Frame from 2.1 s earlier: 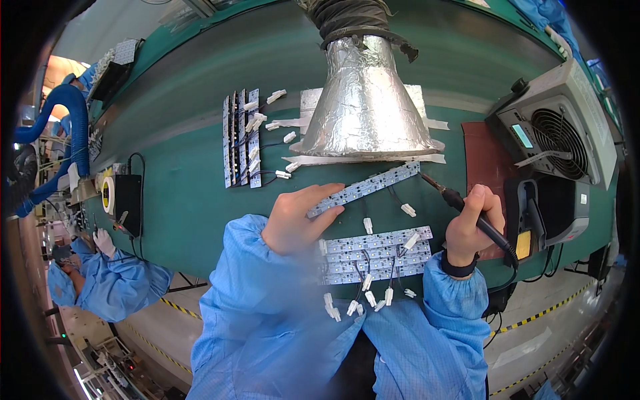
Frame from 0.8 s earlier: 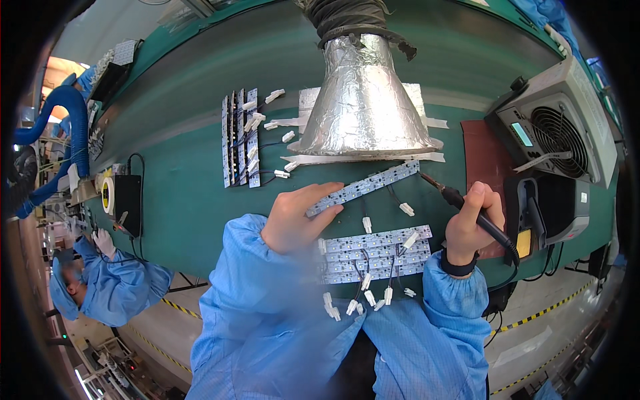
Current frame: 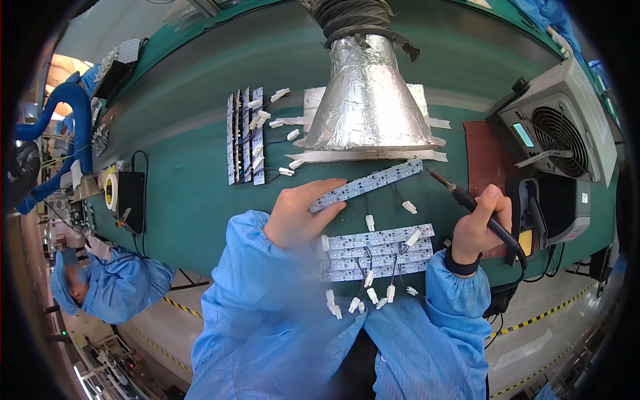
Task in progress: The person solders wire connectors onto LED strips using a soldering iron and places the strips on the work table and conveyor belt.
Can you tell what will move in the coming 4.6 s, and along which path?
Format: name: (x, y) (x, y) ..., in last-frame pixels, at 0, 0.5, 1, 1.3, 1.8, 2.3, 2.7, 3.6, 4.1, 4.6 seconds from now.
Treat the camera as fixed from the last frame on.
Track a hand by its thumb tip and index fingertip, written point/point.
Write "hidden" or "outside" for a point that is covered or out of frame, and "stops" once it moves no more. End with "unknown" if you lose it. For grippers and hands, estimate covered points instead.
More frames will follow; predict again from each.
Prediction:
black soldering iron: (477, 208) (486, 214) (480, 214) (477, 215) (473, 216) (479, 215) (476, 207) (480, 263) stops
LED strip with wire connectors: (367, 183) (274, 200) (221, 140) (225, 141) hidden hidden hidden hidden hidden hidden
bunch of wired LED strips: (246, 136) (246, 136) (246, 136) (244, 137) (259, 75) (263, 47) stops
left hand: (339, 206)/(340, 181) (247, 227)/(246, 206) (224, 166)/(213, 148) (239, 191)/(220, 151) (266, 115)/(255, 87) (249, 85)/(231, 69) (174, 342)/(185, 317) outside outside outside
right hand: (491, 185)/(479, 203) (506, 194)/(490, 213) (495, 190)/(482, 210) (490, 191)/(478, 210) (484, 190)/(475, 212) (485, 186)/(477, 209) (485, 181)/(472, 191) (476, 274)/(484, 265) stops

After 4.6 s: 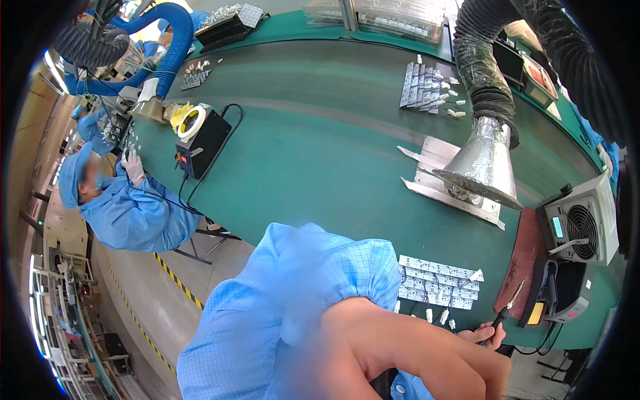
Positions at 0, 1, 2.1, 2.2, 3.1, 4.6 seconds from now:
left hand: outside outside outside outside outside (278, 396)/outside

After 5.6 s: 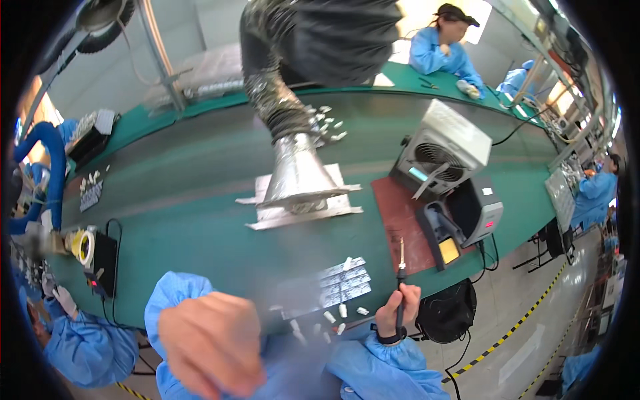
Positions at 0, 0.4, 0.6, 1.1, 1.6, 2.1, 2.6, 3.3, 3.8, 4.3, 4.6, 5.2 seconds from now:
black soldering iron: (401, 288) (396, 285) (398, 286) (443, 274) (357, 263) (341, 266) (338, 264) (338, 264) (367, 247) stops
LED strip with wire connectors: (325, 273) (325, 273) (314, 275) (307, 239) stops
left hand: (220, 395)/(236, 384) (296, 290)/(292, 272) (289, 289)/(288, 280) (286, 256)/(284, 244) (294, 260)/(294, 242) stops
right hand: (395, 292)/(401, 286) (388, 294)/(395, 287) (390, 292)/(399, 285) (456, 265)/(442, 268) (370, 252)/(363, 259) (346, 254)/(345, 263) (339, 251)/(341, 261) (338, 250)/(340, 261) (376, 231)/(369, 244) (367, 223)/(365, 240) stops

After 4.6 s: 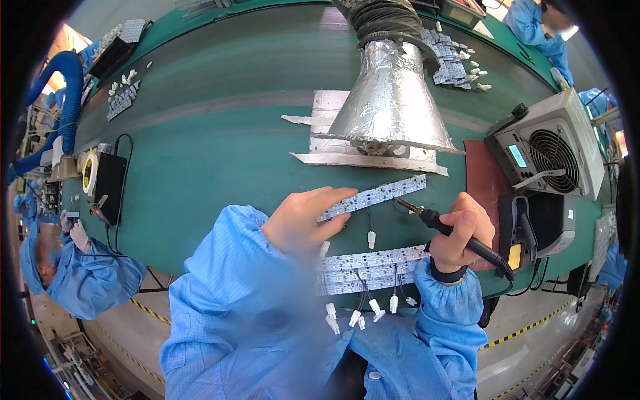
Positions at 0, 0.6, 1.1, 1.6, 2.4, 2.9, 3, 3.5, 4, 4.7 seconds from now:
black soldering iron: (453, 232) (453, 232) (478, 214) (477, 212) (497, 206) (492, 202) (491, 202) (493, 201) (507, 212) (426, 256)
LED strip with wire connectors: (374, 196) (374, 196) (372, 196) (372, 195) (370, 192) (259, 192) (242, 170) (255, 161) stops
LED strip with wire connectors: (373, 258) (373, 258) (373, 258) (373, 258) (373, 258) (373, 258) (373, 258) (377, 255) (381, 189) (387, 196)
left hand: (344, 220)/(353, 192) (344, 220)/(353, 192) (342, 219)/(349, 192) (341, 219)/(349, 192) (341, 213)/(348, 186) (240, 222)/(235, 200) (236, 206)/(226, 185) (343, 266)/(344, 240) (353, 209)/(354, 189) (357, 221)/(367, 196)
right hand: (466, 208)/(448, 221) (470, 209)/(452, 221) (495, 189)/(475, 206) (494, 187)/(473, 203) (516, 186)/(493, 198) (508, 178)/(483, 190) (507, 178)/(483, 189) (512, 179)/(487, 191) (534, 199)/(507, 205) (445, 244)/(430, 249)

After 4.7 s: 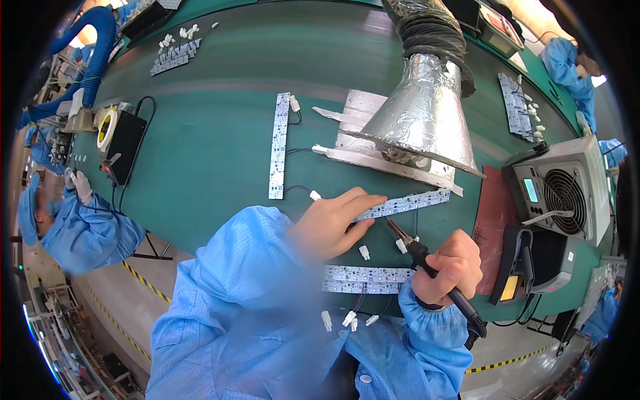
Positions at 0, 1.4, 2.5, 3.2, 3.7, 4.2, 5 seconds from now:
black soldering iron: (432, 268) (475, 249) (468, 247) (476, 245) (492, 237) stops
right hand: (453, 260)/(436, 262) (499, 234)/(476, 243) (488, 228)/(466, 238) (498, 228)/(476, 239) (515, 216)/(491, 228) stops

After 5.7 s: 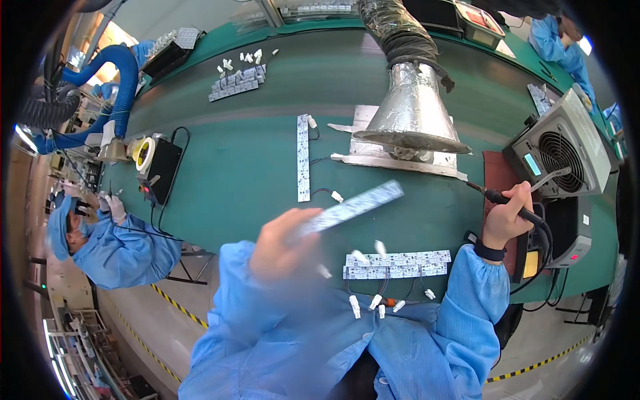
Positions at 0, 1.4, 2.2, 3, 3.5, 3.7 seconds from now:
black soldering iron: (507, 203) (502, 201) (512, 214) (438, 241) stops
LED strip with wire connectors: (351, 208) (305, 157) stops
LED strip with wire connectors: (398, 259) (398, 259) (406, 192) stops
left hand: (315, 234)/(318, 211) (366, 263)/(368, 240) (383, 215)/(391, 191) (381, 217)/(392, 191) unknown
right hand: (524, 183)/(505, 196) (518, 178)/(498, 192) (534, 199)/(511, 207) (443, 223)/(437, 235) stops

